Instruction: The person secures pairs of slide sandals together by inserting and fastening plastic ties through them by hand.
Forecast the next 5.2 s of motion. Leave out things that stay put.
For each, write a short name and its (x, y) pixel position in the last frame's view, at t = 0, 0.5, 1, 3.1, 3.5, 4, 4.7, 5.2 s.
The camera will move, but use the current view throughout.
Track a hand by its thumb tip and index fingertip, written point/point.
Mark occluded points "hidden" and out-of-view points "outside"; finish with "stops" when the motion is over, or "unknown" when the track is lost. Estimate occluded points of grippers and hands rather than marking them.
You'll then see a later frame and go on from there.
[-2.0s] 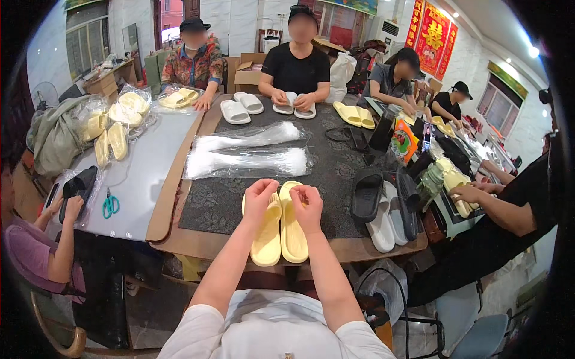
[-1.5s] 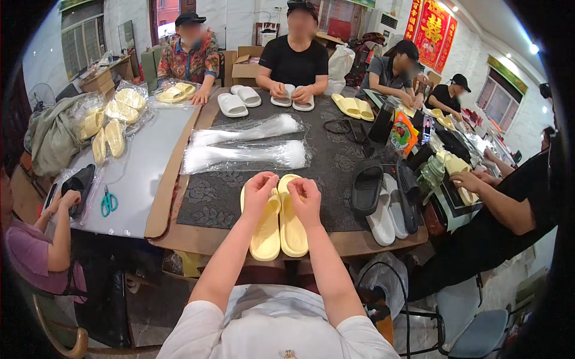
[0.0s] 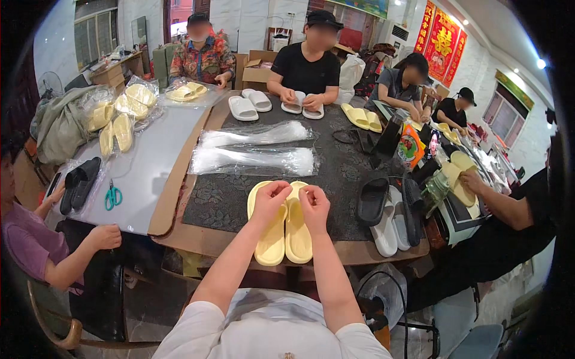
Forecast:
pair of yellow slide sandals: (284, 225) (284, 225) (284, 225) (283, 223) (279, 221) (375, 190) stops
pair of black slide sandals: (81, 185) (81, 185) (81, 185) (158, 174) (186, 215) (243, 244) (290, 229) (289, 237)
thin clear plastic tie: (296, 188) (297, 187) (294, 189) hidden hidden (374, 208) hidden hidden
left hand: (290, 189)/(290, 187) (291, 189)/(292, 188) (290, 189)/(291, 188) (175, 170)/(162, 164) (189, 212)/(178, 204) (245, 250)/(234, 227) (279, 244)/(280, 228) (276, 208)/(274, 198)
right hand: (300, 192)/(302, 192) (304, 191)/(307, 190) (298, 195)/(300, 193) (281, 219)/(294, 218) (279, 223)/(289, 219) (386, 193)/(392, 196) (366, 191)/(372, 183) (280, 189)/(274, 186)

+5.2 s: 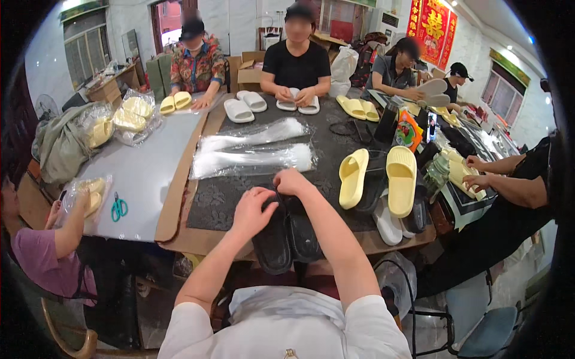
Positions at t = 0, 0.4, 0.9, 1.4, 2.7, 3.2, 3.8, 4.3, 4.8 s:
thin clear plastic tie: hidden (294, 172) (295, 172) (292, 173) (291, 175) (295, 173) (298, 184) (297, 177) (291, 179)
left hand: (275, 204)/(272, 194) (286, 184)/(279, 173) (292, 175)/(290, 170) (288, 174)/(288, 174) (288, 174)/(288, 176) (287, 173)/(287, 174) (292, 184)/(293, 187) (288, 177)/(290, 180) (288, 178)/(290, 181)
right hand: (279, 184)/(274, 182) (303, 168)/(301, 167) (300, 174)/(302, 173) (297, 175)/(298, 176) (295, 177)/(295, 176) (302, 174)/(302, 174) (302, 186)/(301, 188) (306, 178)/(305, 178) (297, 182)/(296, 181)

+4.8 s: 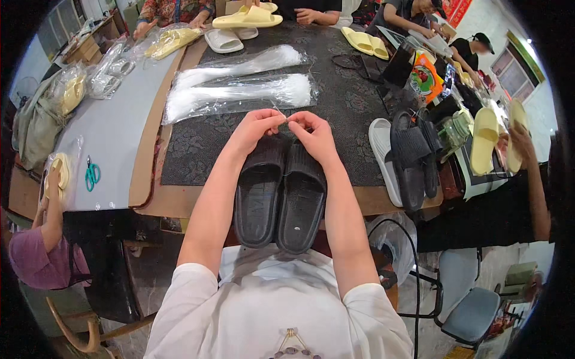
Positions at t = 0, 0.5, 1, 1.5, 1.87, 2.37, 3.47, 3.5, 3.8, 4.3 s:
right hand: (294, 122)/(293, 120) (300, 119)/(301, 117) (293, 123)/(295, 120) (295, 124)/(297, 122) (292, 125)/(295, 123) (299, 121)/(303, 120) (293, 125)/(298, 124) (291, 126)/(295, 125) (289, 127)/(295, 126) (299, 121)/(305, 122)

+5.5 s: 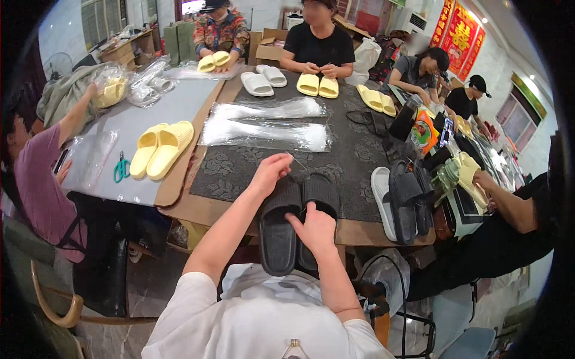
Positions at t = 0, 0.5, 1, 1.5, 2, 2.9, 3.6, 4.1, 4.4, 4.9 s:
pair of black slide sandals: (298, 222) (293, 223) (410, 175) (412, 181) (401, 182) stops
pair of yellow slide sandals: (162, 149) (162, 149) (205, 182) (282, 206) (278, 208) (277, 211) (282, 208) stops
thin clear plastic tie: hidden hidden hidden hidden hidden (296, 167) (299, 153) (298, 158) stops
left hand: (290, 158)/(292, 157) (180, 147)/(168, 137) (226, 197)/(202, 177) (299, 227)/(287, 195) (262, 195)/(258, 182) (287, 168)/(286, 166) (293, 151)/(291, 152) (295, 159)/(294, 158) stops
right hand: (287, 217)/(309, 211) (293, 216)/(306, 214) (417, 168)/(424, 177) (413, 175)/(425, 165) (325, 174)/(327, 165) (300, 168)/(300, 168) (303, 161)/(302, 162) stops

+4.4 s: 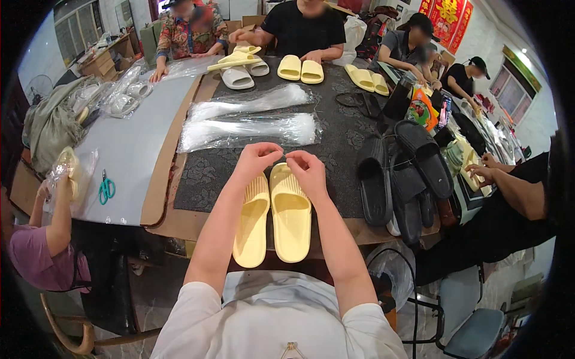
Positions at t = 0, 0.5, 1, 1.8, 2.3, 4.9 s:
left hand: (278, 153)/(278, 152) (279, 157)/(280, 154) (280, 158)/(278, 156) (276, 154)/(274, 151) (274, 154)/(272, 151) outside

